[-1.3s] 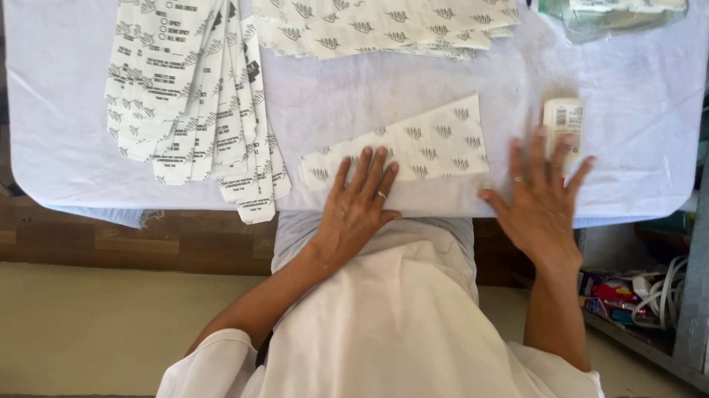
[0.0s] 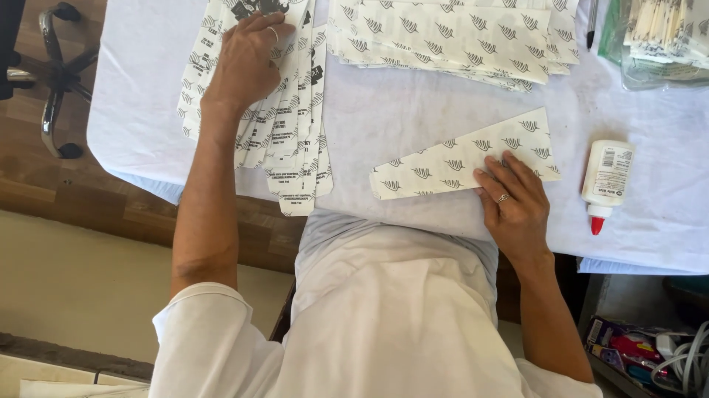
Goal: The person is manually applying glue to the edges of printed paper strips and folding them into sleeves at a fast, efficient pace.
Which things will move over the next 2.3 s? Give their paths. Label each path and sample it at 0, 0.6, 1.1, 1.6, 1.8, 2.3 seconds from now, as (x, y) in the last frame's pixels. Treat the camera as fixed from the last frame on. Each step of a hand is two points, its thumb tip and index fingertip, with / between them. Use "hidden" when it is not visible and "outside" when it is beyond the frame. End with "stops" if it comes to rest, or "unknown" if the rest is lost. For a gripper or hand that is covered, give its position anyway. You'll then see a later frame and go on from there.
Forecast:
printed paper sleeve: (471, 160) (474, 160) (476, 155) (484, 155) stops
white glue bottle with red tip: (606, 179) (606, 179) (606, 179) (623, 178) (649, 199) (584, 189)
left hand: (250, 65)/(288, 28) (282, 36)/(285, 14) (410, 134)/(402, 134) (438, 177)/(438, 171) (426, 164)/(425, 172) (428, 150)/(422, 159)
right hand: (483, 180)/(477, 171) (484, 178)/(479, 169) (561, 174)/(578, 160) (617, 192)/(626, 178) (623, 205)/(653, 188) (570, 194)/(598, 188)

